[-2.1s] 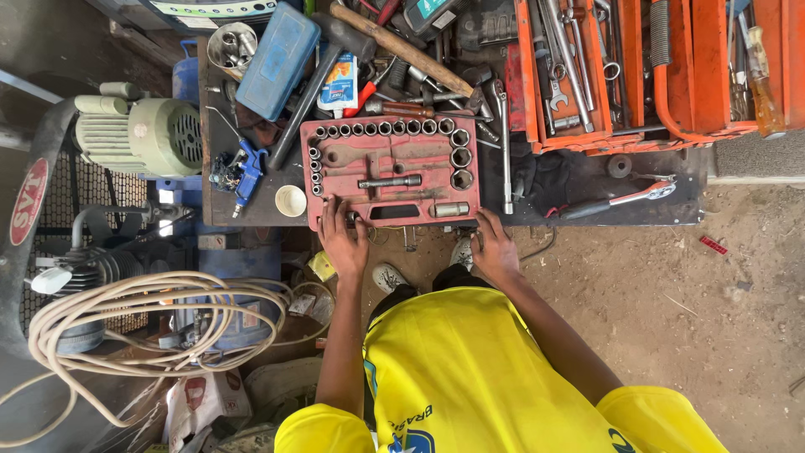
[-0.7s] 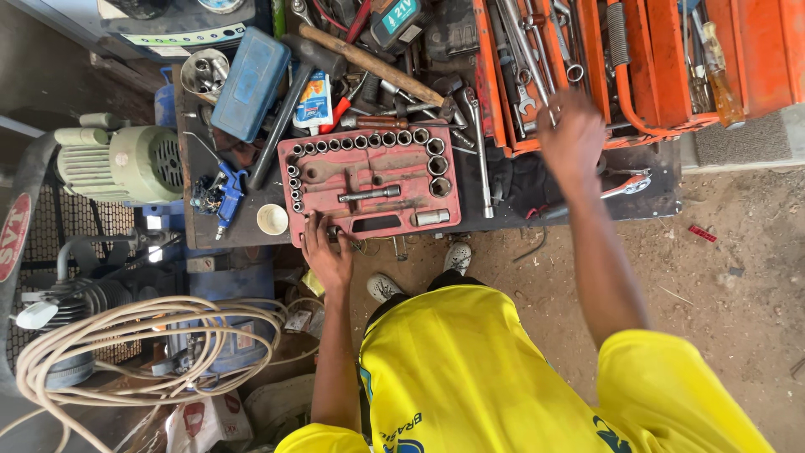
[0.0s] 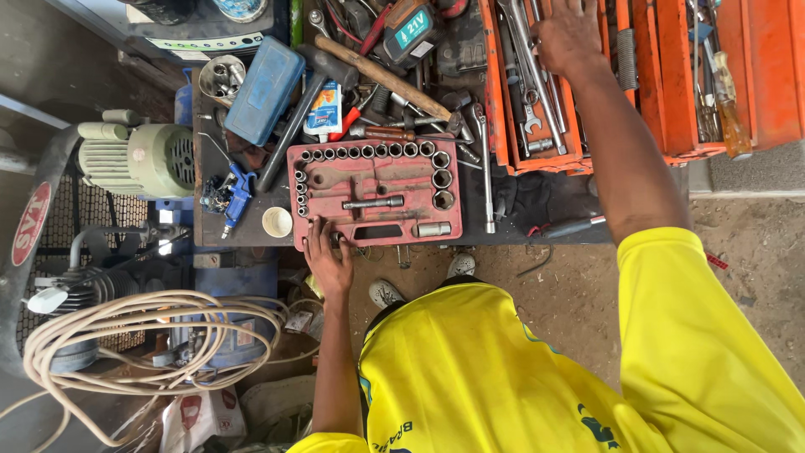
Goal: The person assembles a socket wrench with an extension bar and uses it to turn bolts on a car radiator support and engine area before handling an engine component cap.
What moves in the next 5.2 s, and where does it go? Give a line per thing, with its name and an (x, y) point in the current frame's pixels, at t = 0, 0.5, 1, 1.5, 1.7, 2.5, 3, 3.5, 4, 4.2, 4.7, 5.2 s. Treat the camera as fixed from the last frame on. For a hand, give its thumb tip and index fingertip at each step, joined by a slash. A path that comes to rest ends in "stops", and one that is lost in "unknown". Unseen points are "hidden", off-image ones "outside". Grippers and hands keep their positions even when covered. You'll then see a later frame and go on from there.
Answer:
sliding T-handle bar: (547, 69) (540, 56) (489, 143) (429, 244) (413, 255) (395, 258) (392, 262) (384, 266) (363, 281) (362, 282) (365, 281) (357, 284)
long chrome extension bar: (487, 174) (487, 174) (487, 174) (487, 174) (487, 174) (487, 174) (487, 174) (487, 174) (493, 179) (498, 205) (480, 208) (496, 178)
ratchet wrench with black grip: (589, 223) (589, 223) (589, 223) (589, 223) (589, 223) (599, 220) (605, 216) (599, 219) stops
left hand: (342, 239)/(328, 221) (341, 237)/(327, 220) (349, 226)/(331, 208) (412, 229)/(435, 236) (397, 236)/(418, 247) (391, 240)/(397, 260) (389, 243)/(394, 262) (377, 255)/(383, 255) (361, 272)/(364, 268) (360, 274)/(363, 269) (362, 270)/(366, 267) (354, 273)/(358, 270)
right hand: (543, 53)/(534, 35) (550, 34)/(542, 31) unknown

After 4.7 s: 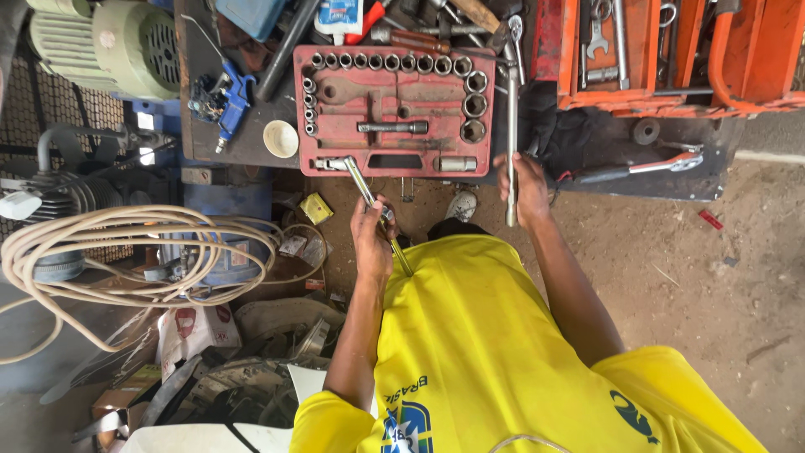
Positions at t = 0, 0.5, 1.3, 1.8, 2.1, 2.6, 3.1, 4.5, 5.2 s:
sliding T-handle bar: (380, 216) (372, 219) (316, 236) (303, 252) (289, 262) (273, 251) (265, 242) (269, 221) (270, 221)
long chrome extension bar: (512, 146) (527, 112) (522, 102) stops
bunch of small chrome sockets: (309, 83) (309, 83) (309, 83) (309, 83) (309, 83) (309, 83) (309, 83) (350, 97) (332, 110)
left hand: (376, 204)/(380, 201) (368, 206)/(371, 204) (285, 235)/(311, 224) (272, 255)/(301, 241) (260, 264)/(287, 249) (244, 251)/(273, 238) (237, 239)/(265, 230) (279, 215)/(266, 205) (280, 217)/(267, 207)
right hand: (514, 154)/(498, 165) (522, 136)/(532, 118) (464, 130)/(464, 110) (355, 137)/(345, 117) (318, 138)/(310, 123) (327, 103)/(317, 95) (322, 106)/(308, 97) (339, 70)/(331, 80) (327, 119)/(310, 112)

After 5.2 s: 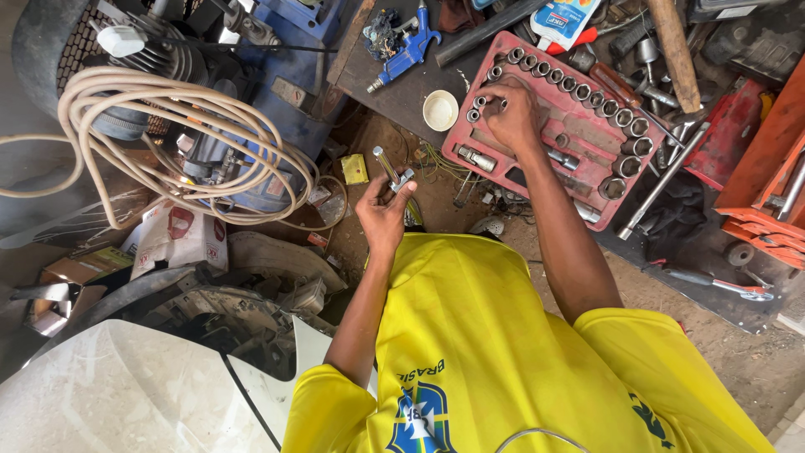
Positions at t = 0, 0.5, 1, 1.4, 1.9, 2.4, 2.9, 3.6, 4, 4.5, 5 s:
bunch of small chrome sockets: (498, 104) (502, 92) (521, 96) (505, 81) (537, 103) (522, 63) (528, 56) (529, 61) (524, 54) (534, 92) (514, 85)
left hand: (413, 185)/(400, 168) (414, 184)/(403, 168) (416, 186)/(407, 171) (415, 189)/(405, 175) (421, 188)/(411, 174) (425, 195)/(415, 182) stops
right hand: (489, 110)/(479, 95) (498, 92)/(500, 82) (520, 69)/(521, 83) (493, 79)/(498, 64) (548, 71)/(540, 83) (515, 61)/(526, 45) (528, 47)/(533, 46) (514, 57)/(528, 47) (513, 58)/(530, 50) (537, 50)/(530, 59) (489, 84)/(497, 73)

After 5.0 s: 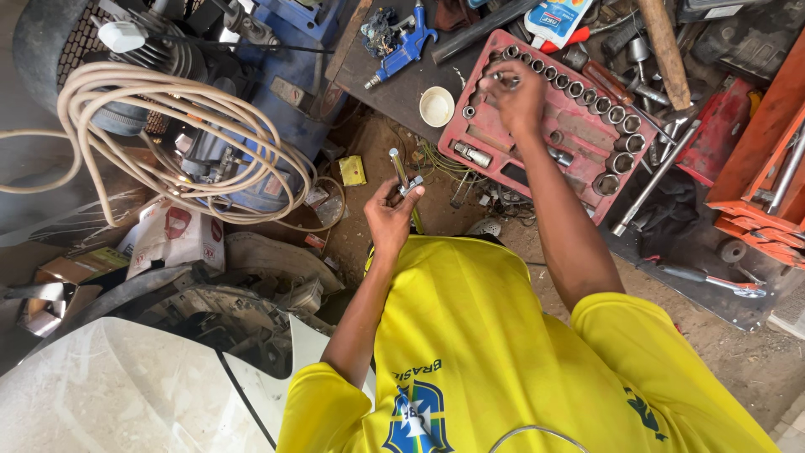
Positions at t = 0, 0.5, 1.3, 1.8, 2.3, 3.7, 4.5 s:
bunch of small chrome sockets: (507, 82) (494, 87) (503, 109) (510, 122) (514, 128) (519, 102) (546, 119)
right hand: (483, 81)/(491, 71) (482, 90)/(488, 73) (521, 89)/(506, 81) (516, 104)/(513, 103) (522, 108)/(521, 111) (522, 107)/(519, 84) (545, 134)/(560, 102)

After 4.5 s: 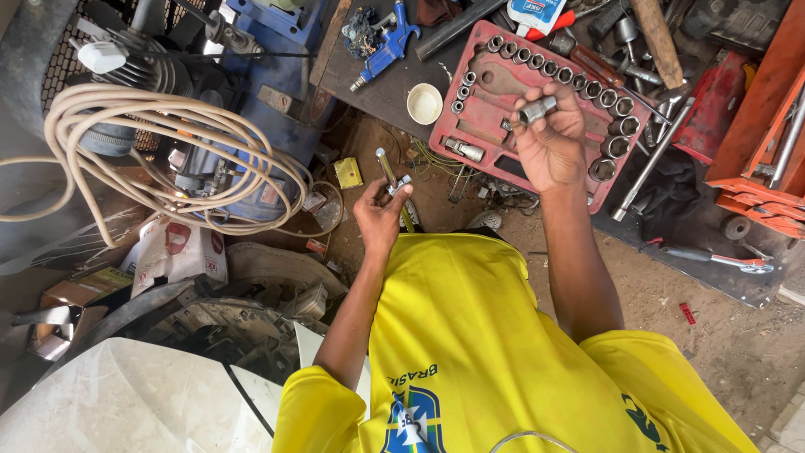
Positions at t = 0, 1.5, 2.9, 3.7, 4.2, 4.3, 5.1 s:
sliding T-handle bar: (396, 186) (393, 196) (404, 195) (390, 203) (405, 200) (411, 200) (541, 133)
bunch of small chrome sockets: (536, 109) (480, 69) (523, 143) (510, 38) (602, 144) (611, 167) (613, 262)
left hand: (408, 188)/(398, 177) (405, 199)/(394, 185) (417, 197)/(407, 185) (401, 206)/(391, 195) (417, 203)/(409, 190) (423, 200)/(415, 188) (579, 148)/(586, 132)
right hand: (536, 124)/(549, 91) (485, 67)/(482, 57) (528, 117)/(525, 125) (503, 41)/(511, 30) (636, 124)/(612, 128) (643, 150)/(620, 154) (632, 246)/(622, 253)

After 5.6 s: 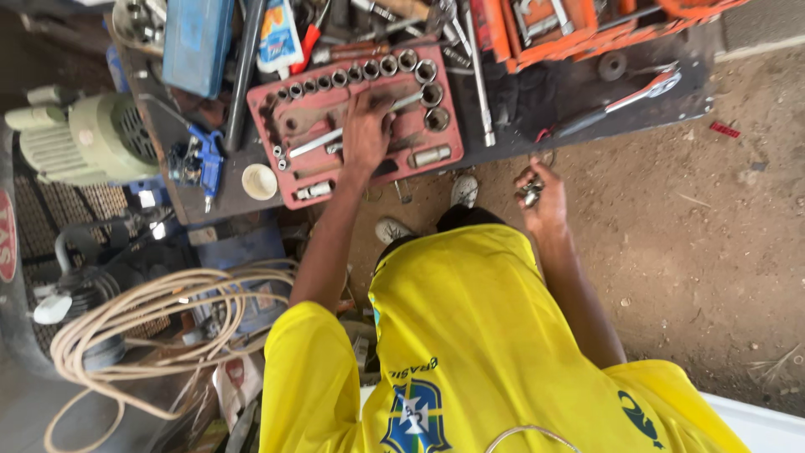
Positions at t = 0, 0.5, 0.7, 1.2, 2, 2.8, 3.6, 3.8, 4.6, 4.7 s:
long chrome extension bar: (479, 81) (479, 81) (479, 81) (479, 81) (485, 84) (488, 92) (486, 104) (488, 104) (489, 180) (505, 185)
ratchet wrench with black grip: (609, 108) (609, 108) (609, 108) (609, 108) (609, 108) (612, 106) (626, 125) (618, 145) (622, 144) (620, 153)
bunch of small chrome sockets: (532, 191) (523, 179) (525, 175) (542, 185) (548, 190) hidden (606, 167) (596, 187) (600, 186) (599, 197)
left hand: (387, 117)/(391, 99) (434, 145)/(438, 127) (478, 153)/(485, 131) (479, 140)/(493, 122) (496, 145)/(501, 123) (501, 141)/(495, 126) (496, 145)/(495, 126) (491, 139)/(497, 122) (515, 165)/(488, 165) (531, 178)/(502, 173)
right hand: (535, 158)/(534, 172) (523, 144)/(523, 157) (531, 141)/(527, 158) (549, 153)/(546, 169) (552, 160)/(550, 171) (576, 121)/(580, 136) (602, 143)/(600, 143) (591, 166)/(591, 167) (593, 172)/(595, 170) (585, 182)/(587, 180)

